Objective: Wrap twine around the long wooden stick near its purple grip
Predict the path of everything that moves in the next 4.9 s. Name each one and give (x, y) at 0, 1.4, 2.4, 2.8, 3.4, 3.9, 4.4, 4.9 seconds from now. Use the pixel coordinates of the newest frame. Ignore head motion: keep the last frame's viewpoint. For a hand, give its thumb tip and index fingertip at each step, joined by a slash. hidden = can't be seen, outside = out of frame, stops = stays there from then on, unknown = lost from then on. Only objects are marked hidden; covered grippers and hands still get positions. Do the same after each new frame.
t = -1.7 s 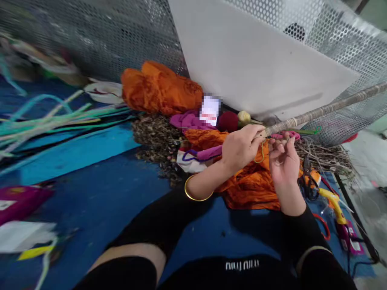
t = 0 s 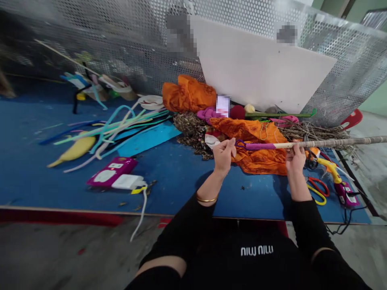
long wooden stick with purple grip: (308, 144) (307, 144) (305, 144) (309, 131) (304, 122) (300, 123) (294, 122) (289, 125)
thin twine strand: hidden hidden hidden (282, 129) (280, 119) (279, 120) (279, 118) (280, 134)
left hand: (236, 137)/(232, 155) (239, 143)/(237, 140) (241, 116)/(242, 102) (278, 147)/(274, 132) (273, 136)/(270, 129) (275, 134)/(276, 129) (274, 133)/(276, 129) (271, 132)/(272, 127)
right hand: (296, 139)/(296, 142) (299, 139)/(297, 141) (294, 142)/(292, 142) (295, 132)/(292, 131) (292, 124)/(290, 126) (289, 123)/(287, 128) (307, 119)/(295, 133) (292, 129)/(282, 138)

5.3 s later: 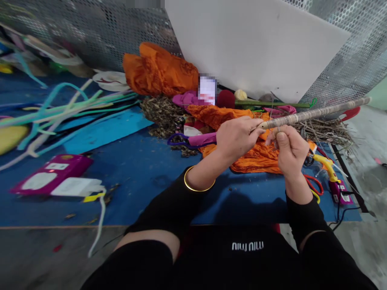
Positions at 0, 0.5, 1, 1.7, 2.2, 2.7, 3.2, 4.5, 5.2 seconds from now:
long wooden stick with purple grip: (282, 122) (275, 120) (274, 132) (268, 136) (262, 127) (236, 119) (239, 111) (284, 116) (276, 120)
thin twine strand: (272, 135) (284, 138) (281, 142) (273, 124) (281, 120) (289, 115) (283, 121) (271, 133) (279, 139)
left hand: (260, 127)/(261, 130) (255, 126)/(254, 129) (259, 133)/(255, 138) (262, 135)/(261, 133) (251, 124)/(254, 124) (218, 117)/(223, 112) (221, 115)/(222, 106) (261, 124)/(265, 120) (258, 126)/(260, 125)
right hand: (281, 131)/(266, 141) (303, 128)/(286, 135) (289, 132)/(280, 142) (278, 125)/(275, 138) (301, 116)/(292, 129) (337, 113)/(333, 122) (315, 116)/(315, 127) (280, 131)/(271, 144) (284, 129)/(275, 138)

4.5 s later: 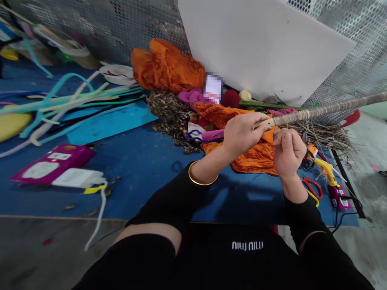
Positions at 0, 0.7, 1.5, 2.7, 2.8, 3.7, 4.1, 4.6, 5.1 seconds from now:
long wooden stick with purple grip: (289, 118) (280, 122) (274, 135) (241, 118) (240, 118) (120, 0) (137, 8) outside outside
thin twine strand: (277, 135) (284, 141) (279, 141) (292, 121) (292, 120) (261, 95) (206, 182) (224, 170) (246, 156)
left hand: (266, 125)/(269, 121) (263, 127)/(264, 126) (267, 136)/(267, 133) unknown
right hand: (287, 133)/(276, 145) (291, 131)/(280, 139) (284, 124)/(280, 136) (331, 118)/(327, 128) (331, 118)/(326, 128) (310, 114)/(304, 129) (210, 195)/(219, 186) unknown

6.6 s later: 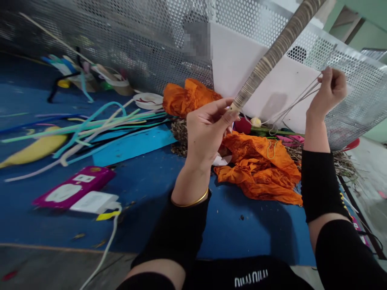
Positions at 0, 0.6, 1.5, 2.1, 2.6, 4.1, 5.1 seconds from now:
long wooden stick with purple grip: (249, 87) (262, 93) (269, 112) (278, 118) (276, 123) (275, 142) (274, 147)
thin twine strand: (293, 105) (266, 160) (274, 139) (266, 160) (270, 153) (278, 153) (276, 154)
left hand: (244, 108)/(238, 101) (251, 114)/(245, 106) (256, 127)/(255, 120) (268, 132)/(263, 127) (264, 134)/(262, 129) (263, 145)/(261, 148) (268, 147)/(266, 146)
right hand: (324, 75)/(311, 74) (283, 130)/(282, 130) (304, 131)/(307, 126) (261, 138)/(259, 135) (290, 133)/(281, 147) (293, 139)/(285, 149) (281, 131)/(275, 139)

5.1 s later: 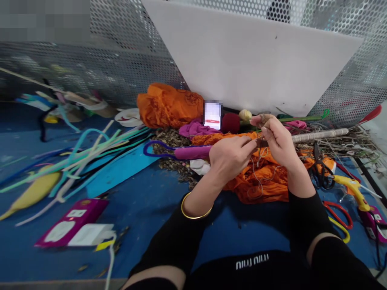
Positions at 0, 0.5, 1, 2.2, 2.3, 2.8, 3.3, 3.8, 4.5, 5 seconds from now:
long wooden stick with purple grip: (263, 143) (244, 130) (235, 137) (257, 116) (257, 116) (267, 121) (263, 133) (261, 140) (260, 142) (241, 127)
thin twine strand: (260, 157) (258, 145) (260, 150) (242, 156) (242, 157) (242, 161) (250, 155) (251, 162) (254, 162) (258, 142)
left hand: (255, 146)/(255, 144) (229, 136)/(235, 128) (215, 143)/(219, 136) (249, 135)/(249, 134) (249, 138)/(249, 135) (248, 139)/(252, 131) (249, 144)/(252, 136) (249, 147)/(252, 143) (252, 144)/(254, 142) (225, 135)/(231, 125)
right hand: (261, 126)/(259, 136) (326, 111)/(324, 122) (342, 112)/(338, 121) (264, 130)/(264, 149) (263, 130)/(264, 148) (251, 144)/(248, 158) (262, 135)/(255, 146) (256, 129)/(255, 141) (259, 127)/(259, 140) (328, 117)/(322, 127)

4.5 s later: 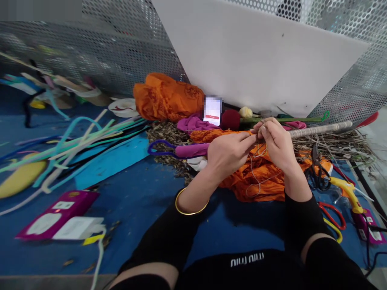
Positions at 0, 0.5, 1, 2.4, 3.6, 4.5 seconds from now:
long wooden stick with purple grip: (260, 141) (242, 125) (243, 131) (265, 122) (261, 142) (239, 130)
thin twine strand: (254, 161) (258, 141) hidden (244, 161) (252, 163) (256, 145)
left hand: (252, 143)/(254, 141) (225, 132)/(232, 123) (223, 140)/(228, 130) (248, 137)/(249, 132) (246, 146)/(253, 141) (221, 135)/(226, 128)
right hand: (261, 126)/(259, 139) (331, 120)/(323, 130) unknown

